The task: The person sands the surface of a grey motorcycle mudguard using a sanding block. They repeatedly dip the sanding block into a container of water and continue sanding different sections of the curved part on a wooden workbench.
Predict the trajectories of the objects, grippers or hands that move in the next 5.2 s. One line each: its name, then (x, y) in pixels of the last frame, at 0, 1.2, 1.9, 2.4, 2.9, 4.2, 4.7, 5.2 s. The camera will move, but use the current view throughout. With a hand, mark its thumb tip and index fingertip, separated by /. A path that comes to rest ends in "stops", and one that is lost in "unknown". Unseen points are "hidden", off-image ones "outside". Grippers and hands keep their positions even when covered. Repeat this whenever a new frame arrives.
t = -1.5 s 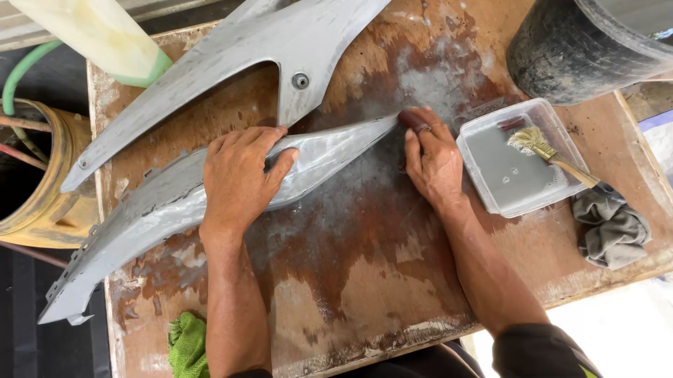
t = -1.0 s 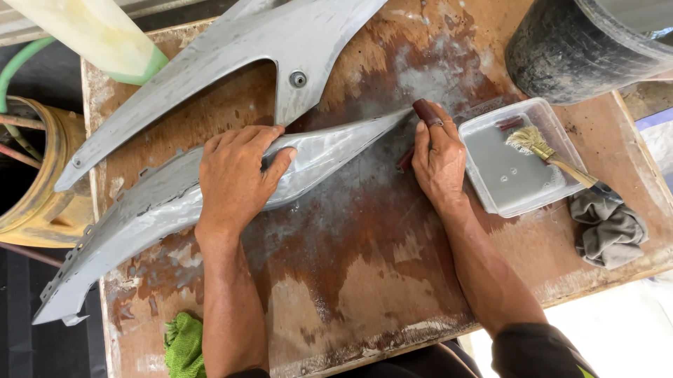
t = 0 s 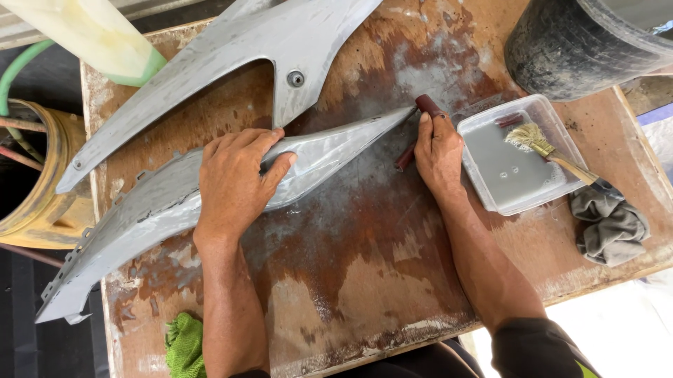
maroon sandpaper roll: (428, 107) (415, 117) (423, 112) (416, 114) (407, 119) (404, 116) (432, 108) (430, 109)
left hand: (292, 155)/(281, 136) (291, 151)/(279, 134) (291, 155)/(280, 136) (294, 162)/(287, 141) (299, 170)/(291, 144) (302, 182)/(295, 152) (302, 183)/(296, 152) (299, 174)/(293, 145)
right hand: (426, 117)/(422, 117) (408, 128)/(406, 125) (417, 124)/(415, 127) (411, 125)/(410, 132) (402, 131)/(402, 136) (401, 125)/(399, 130) (431, 122)/(422, 116) (427, 122)/(424, 116)

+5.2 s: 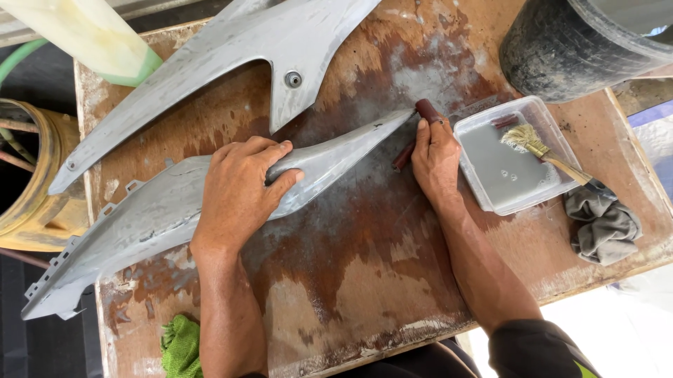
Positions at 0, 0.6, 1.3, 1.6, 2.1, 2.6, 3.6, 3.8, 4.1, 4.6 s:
maroon sandpaper roll: (427, 110) (410, 116) (380, 129) (375, 131) (314, 146) (310, 144) (350, 165) (368, 155) (362, 158) (376, 154)
left hand: (298, 176)/(292, 146) (293, 154)/(279, 134) (288, 148)/(276, 129) (286, 148)/(275, 129) (283, 150)/(271, 126) (280, 147)/(275, 129) (282, 155)/(279, 138) (281, 156)/(278, 140) (312, 211)/(276, 134) (320, 198)/(280, 136)
right hand: (424, 123)/(421, 117) (403, 129)/(402, 127) (371, 142)/(370, 140) (365, 146)/(365, 140) (305, 163)/(304, 149) (303, 162)/(301, 150) (340, 178)/(342, 171) (358, 168)/(362, 164) (356, 170)/(358, 171) (370, 167)/(372, 166)

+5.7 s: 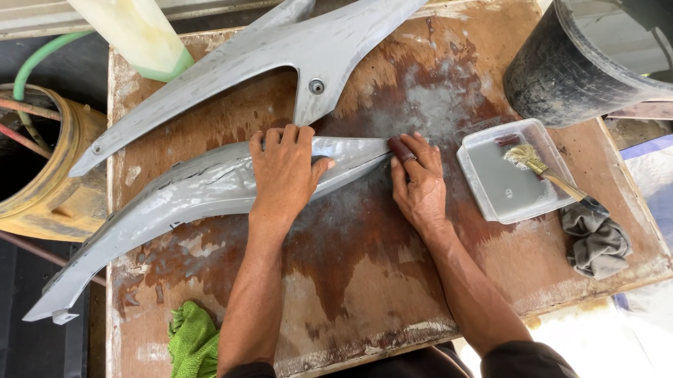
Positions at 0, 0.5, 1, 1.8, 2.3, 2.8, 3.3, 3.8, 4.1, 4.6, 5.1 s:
maroon sandpaper roll: (400, 149) (403, 147) (410, 145) (412, 145) (420, 140) (418, 138) (434, 139) (440, 141) (439, 143) (512, 146) hidden
left hand: (328, 163)/(308, 139) (328, 162)/(308, 139) (328, 162)/(309, 139) (329, 160)/(309, 138) (329, 161)/(311, 135) (383, 180)/(376, 144) (398, 171)/(405, 140) (398, 169)/(398, 143) (392, 170)/(399, 144) (462, 173)/(456, 139) (487, 187)/(474, 172)
right hand: (390, 159)/(391, 161) (396, 156)/(395, 155) (402, 155)/(402, 156) (406, 153)/(405, 154) (414, 148)/(413, 150) (411, 147)/(414, 154) (428, 146)/(423, 147) (434, 148)/(429, 145) (435, 147)/(429, 149) (510, 158)/(509, 148) (501, 171)/(514, 175)

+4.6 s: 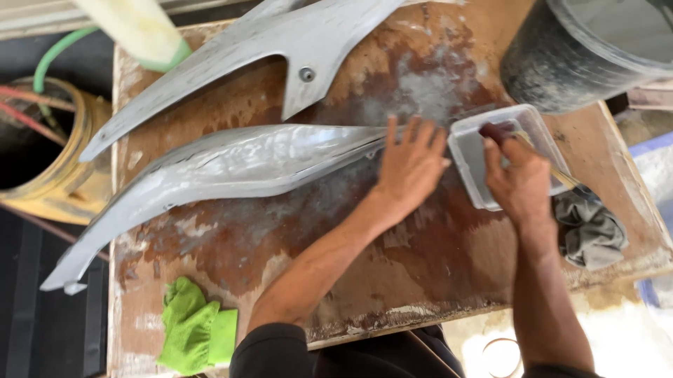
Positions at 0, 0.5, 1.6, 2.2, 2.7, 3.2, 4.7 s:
grey curved mudguard: (233, 166) (233, 166) (233, 166) (221, 169) (223, 171) stops
maroon sandpaper roll: (492, 133) hidden (325, 134) (282, 167) (286, 166) (294, 159) (296, 150)
left hand: (446, 162)/(439, 127) (476, 178)/(464, 163) (285, 126)/(283, 123) (237, 128)/(235, 124) stops
right hand: (490, 145)/(489, 136) (489, 161)/(503, 165) (322, 150)/(325, 150) (281, 178)/(270, 166) (284, 173)/(274, 163) (294, 168)/(282, 159) (297, 159)/(283, 145)

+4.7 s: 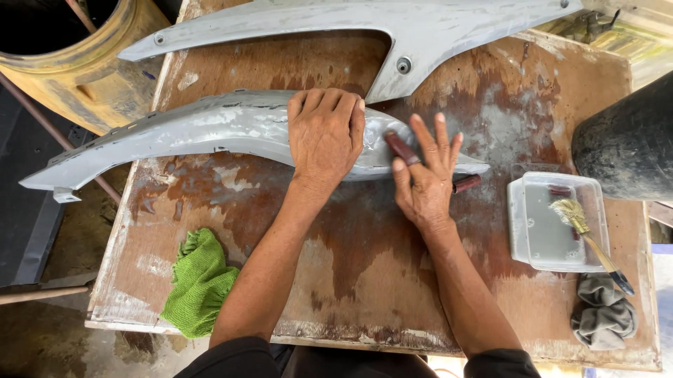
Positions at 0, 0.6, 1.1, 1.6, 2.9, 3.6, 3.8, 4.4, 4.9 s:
grey curved mudguard: (261, 124) (260, 123) (261, 125) (260, 125) (252, 125) (244, 123) stops
maroon sandpaper roll: (401, 148) (392, 140) (414, 146) (415, 148) (396, 163) (326, 151) (344, 152) (317, 146) (346, 147)
left hand: (358, 100)/(355, 100) (359, 100)/(356, 100) (359, 100)/(356, 101) (359, 101)/(356, 102) (329, 89)/(332, 82) (299, 76)/(310, 91) (291, 79)/(308, 95) (287, 76)/(311, 95) (305, 77)/(308, 113)
right hand: (397, 157)/(389, 136) (387, 154)/(383, 126) (409, 157)/(407, 131) (411, 160)/(405, 135) (399, 176)/(384, 163) (328, 166)/(323, 158) (344, 164)/(338, 154) (315, 156)/(310, 148) (346, 161)/(334, 148)

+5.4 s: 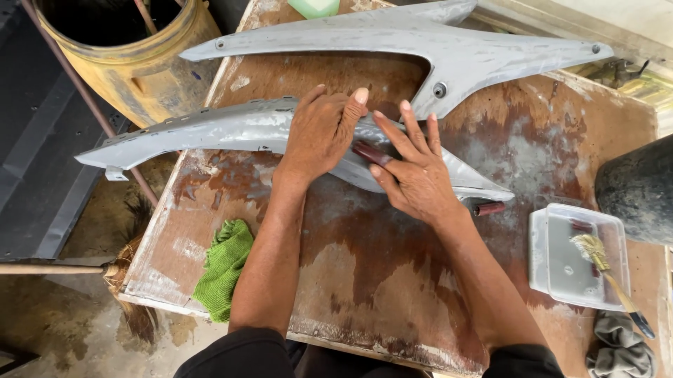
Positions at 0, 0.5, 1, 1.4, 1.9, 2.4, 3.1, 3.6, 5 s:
maroon sandpaper roll: (371, 153) (382, 155) (381, 153) (408, 157) (406, 153) (406, 148) (391, 141) (386, 136) (396, 164)
right hand: (372, 166)/(365, 156) (382, 166)/(371, 153) (380, 164)/(370, 151) (407, 167)/(395, 151) (404, 165)/(392, 146) (403, 161)/(392, 140) (390, 152)/(378, 135) (385, 149)/(375, 129) (396, 173)/(385, 159)

